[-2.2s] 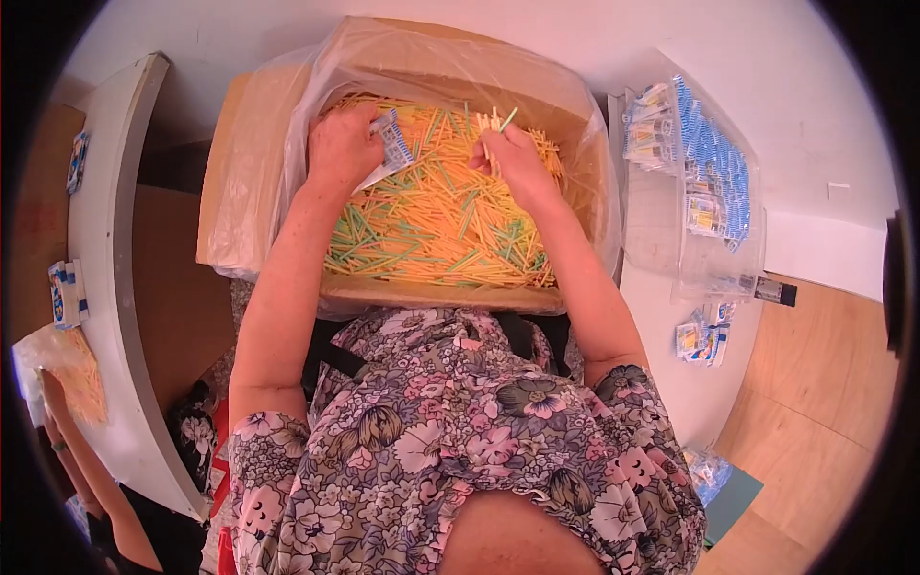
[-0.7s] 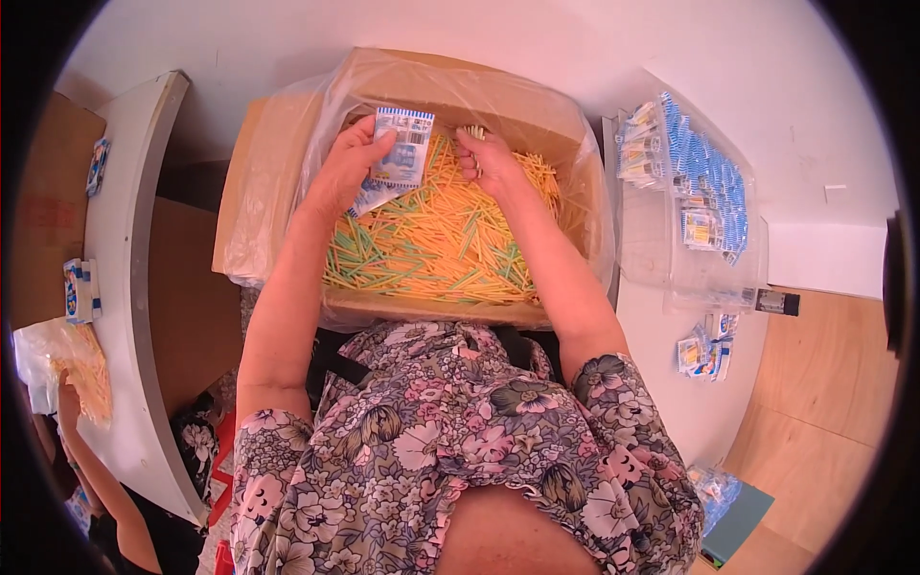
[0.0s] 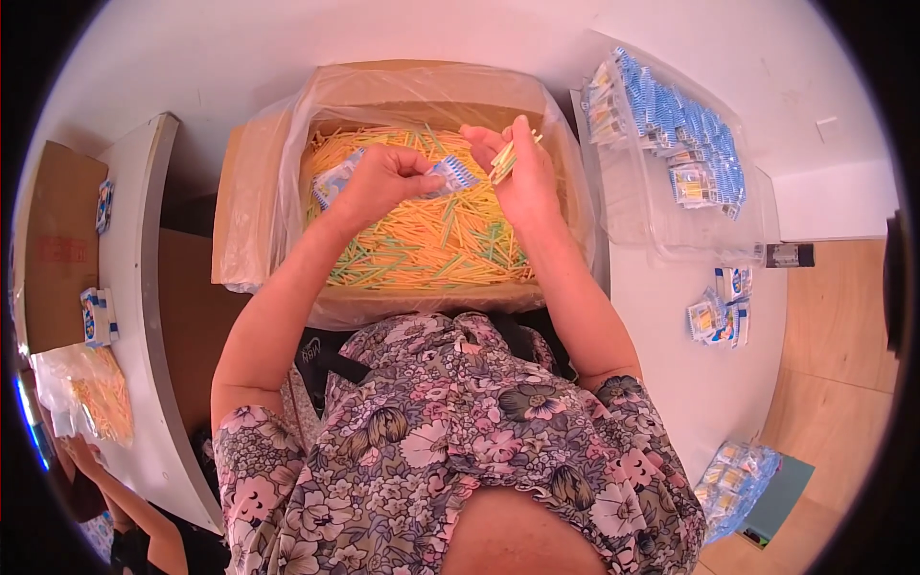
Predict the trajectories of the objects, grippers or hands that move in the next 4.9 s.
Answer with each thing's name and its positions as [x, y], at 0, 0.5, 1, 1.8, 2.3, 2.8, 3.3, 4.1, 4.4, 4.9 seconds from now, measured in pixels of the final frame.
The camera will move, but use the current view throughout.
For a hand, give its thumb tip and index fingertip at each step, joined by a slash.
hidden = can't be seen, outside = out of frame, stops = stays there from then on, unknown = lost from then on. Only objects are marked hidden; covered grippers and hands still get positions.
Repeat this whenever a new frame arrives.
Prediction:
blue-striped clear packet: [450, 175] [469, 213] [475, 217] [460, 177] [469, 186] [451, 179] [439, 158] [451, 185] [447, 177] [632, 295]
bunch of yellow and green sticks: [509, 158] [500, 161] [475, 170] [497, 169] [492, 166] [499, 151] [490, 233] [453, 155] hidden hidden
left hand: [435, 184]/[437, 183] [463, 211]/[466, 208] [465, 210]/[469, 205] [451, 184]/[458, 179] [453, 192]/[461, 186] [441, 173]/[450, 176] [427, 158]/[434, 159] [435, 180]/[439, 181] [433, 173]/[438, 178] [352, 165]/[351, 155]
right hand: [519, 118]/[504, 135] [513, 120]/[481, 132] [480, 141]/[472, 138] [482, 140]/[495, 150] [476, 139]/[493, 148] [489, 126]/[506, 138] [473, 221]/[488, 224] [433, 152]/[455, 150] [449, 154]/[464, 149] [657, 292]/[662, 284]

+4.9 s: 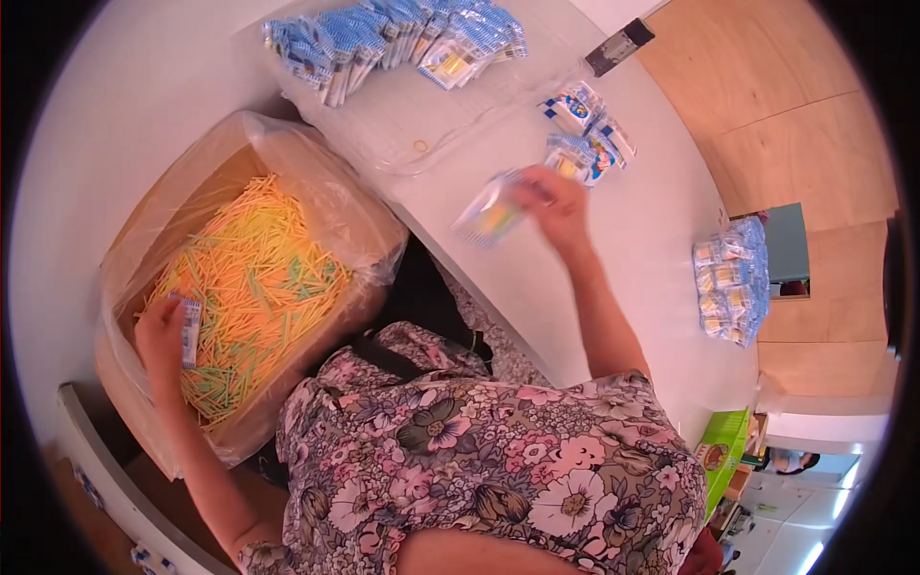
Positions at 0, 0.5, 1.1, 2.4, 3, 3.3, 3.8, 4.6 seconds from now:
blue-striped clear packet: [493, 211] [539, 182] stops
blue-striped clear packet: [188, 331] [188, 331] [188, 331] [176, 304] [176, 303] [165, 297] [232, 313] [223, 299]
bunch of yellow and green sticks: hidden hidden hidden [231, 232] [217, 225] [230, 218] [217, 233] [259, 229]
left hand: [186, 308]/[181, 299] [178, 323]/[160, 309] [169, 303]/[163, 300] [169, 304]/[164, 302] [169, 303]/[164, 301] [165, 299]/[160, 305] [226, 310]/[230, 299] [212, 291]/[222, 279]
right hand: [511, 192]/[511, 181] [482, 218]/[483, 210] [259, 269]/[252, 246] [211, 221]/[213, 231] [217, 233]/[223, 218] [217, 232]/[230, 237] [190, 215]/[201, 234] [236, 217]/[241, 240]

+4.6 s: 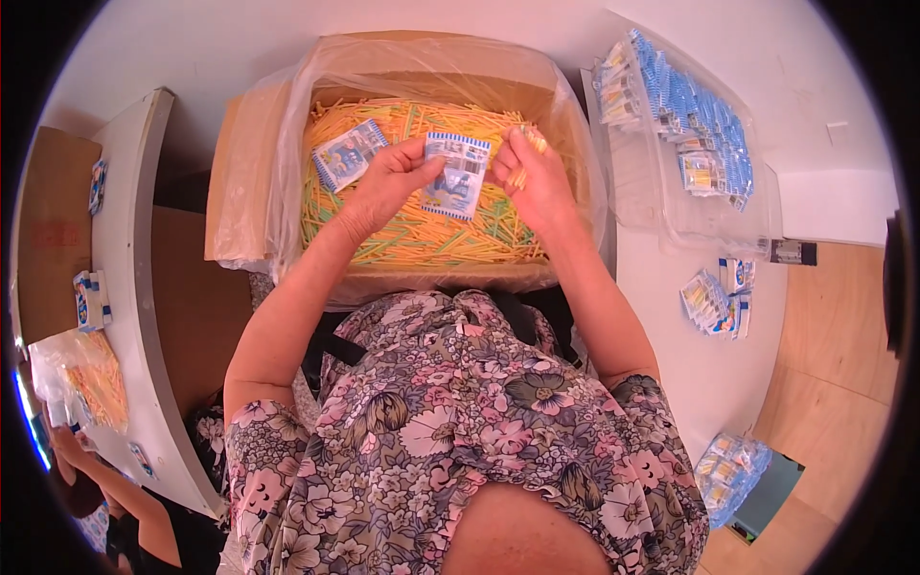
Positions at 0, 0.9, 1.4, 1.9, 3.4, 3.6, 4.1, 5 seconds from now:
blue-striped clear packet: [454, 175] [462, 179] [465, 186] [475, 183] [471, 167] [475, 153] [468, 168] [677, 296]
bunch of yellow and green sticks: [526, 158] [533, 184] [528, 166] [495, 155] [490, 137] [496, 140] hidden hidden
left hand: [445, 160]/[457, 159] [455, 166]/[458, 176] [453, 188]/[458, 184] [454, 186]/[464, 179] [462, 174]/[465, 167] [460, 165]/[464, 160] [457, 161]/[462, 164] [614, 303]/[643, 287]
right hand: [517, 132]/[504, 151] [511, 161]/[517, 182] [506, 142]/[511, 161] [466, 145]/[482, 157] [464, 136]/[478, 143] [474, 117]/[470, 133] [471, 169]/[473, 137] [724, 313]/[723, 316]

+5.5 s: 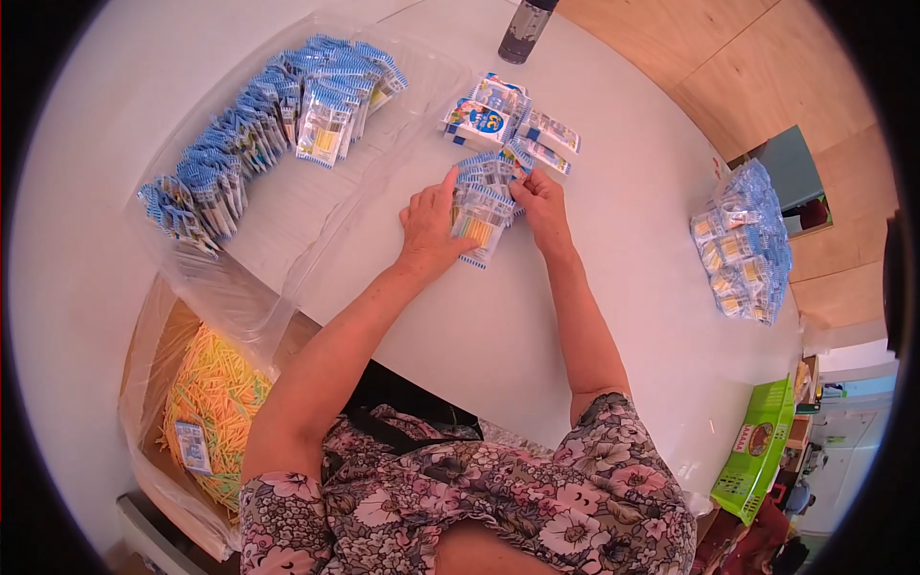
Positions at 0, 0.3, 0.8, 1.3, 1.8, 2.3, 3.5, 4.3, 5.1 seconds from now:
stack of filled blue-striped packets: [484, 203] [467, 230] [476, 243] [480, 258] [473, 264] [327, 134] [247, 214] stops
blue-striped clear packet: [193, 446] [193, 446] [193, 446] [193, 446] [193, 446] [193, 446] [193, 446] [184, 421] [180, 392]
left hand: [470, 249]/[449, 172] [469, 250]/[418, 164] [464, 272]/[468, 198] [454, 298]/[446, 229] [464, 289]/[455, 238] [295, 395]/[270, 363] [199, 441]/[181, 435] [176, 427]/[176, 423] [174, 405]/[177, 398]
right hand: [511, 184]/[508, 176] [488, 215]/[475, 190] [471, 273]/[467, 225] [484, 290]/[477, 238] [471, 294]/[464, 245] [313, 129]/[332, 103] [213, 193]/[207, 152] [179, 423]/[175, 408] [258, 387]/[255, 373]

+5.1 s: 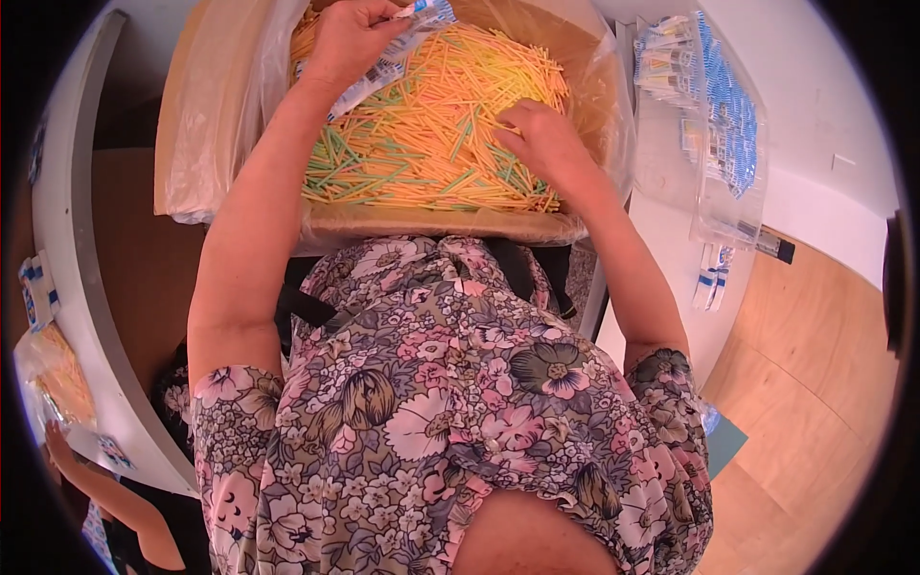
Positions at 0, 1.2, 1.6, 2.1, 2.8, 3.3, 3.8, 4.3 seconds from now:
blue-striped clear packet: [417, 23] [414, 12] [420, 12] [421, 8] [424, 5] [476, 68] [524, 125] [538, 142]
bunch of yellow and green sticks: hidden [513, 66] [506, 58] [480, 33] [500, 63] [535, 49] [564, 77] [552, 89]
left hand: [409, 20]/[409, 21] [402, 11]/[392, 21] [402, 13]/[400, 18] [408, 8]/[406, 12] [414, 5]/[414, 9] [467, 59]/[475, 63] [512, 123]/[517, 123] [527, 134]/[524, 132]
right hand: [503, 139]/[510, 129] [499, 64]/[500, 77] [493, 38]/[489, 45] [477, 41]/[482, 46] [480, 45]/[477, 59] [538, 12]/[515, 27] [554, 54]/[507, 48] [527, 81]/[533, 82]

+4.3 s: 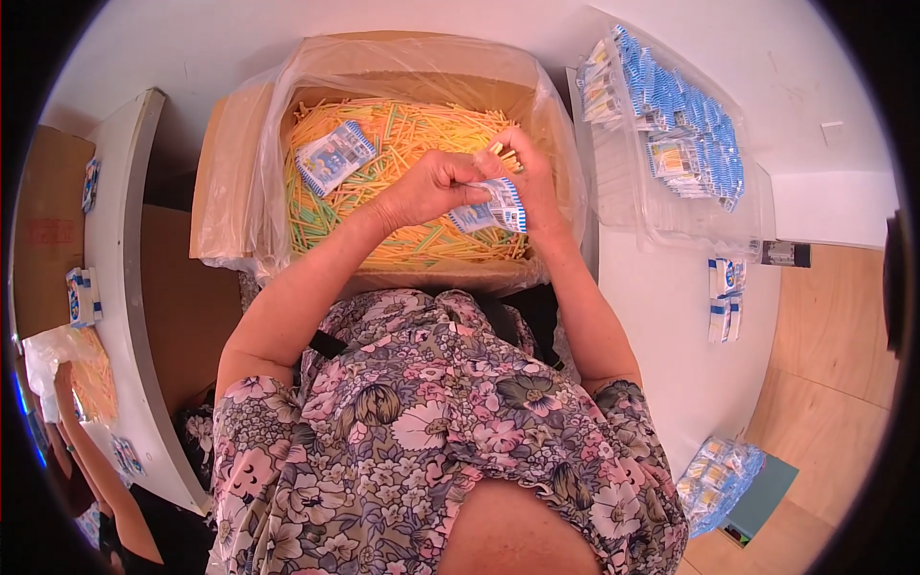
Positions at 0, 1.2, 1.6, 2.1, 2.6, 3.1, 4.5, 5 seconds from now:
blue-striped clear packet: [489, 207] [474, 173] [571, 288] [718, 293] [705, 286] stops
blue-striped clear packet: [335, 157] [335, 157] [337, 157] [338, 158] [339, 134] [340, 96] [353, 104] [380, 125]
left hand: [485, 201]/[484, 199] [467, 178]/[475, 173] [372, 160]/[369, 145] [324, 153]/[314, 135] [321, 125]/[322, 118] [320, 94]/[325, 97] [338, 100]/[340, 103] [364, 116]/[371, 121]
right hand: [478, 152]/[488, 152] [481, 158]/[499, 155] [582, 279]/[587, 266] [725, 289]/[748, 292] [461, 189]/[465, 177] [426, 139]/[418, 131] [438, 136]/[456, 136] [439, 105]/[435, 113]

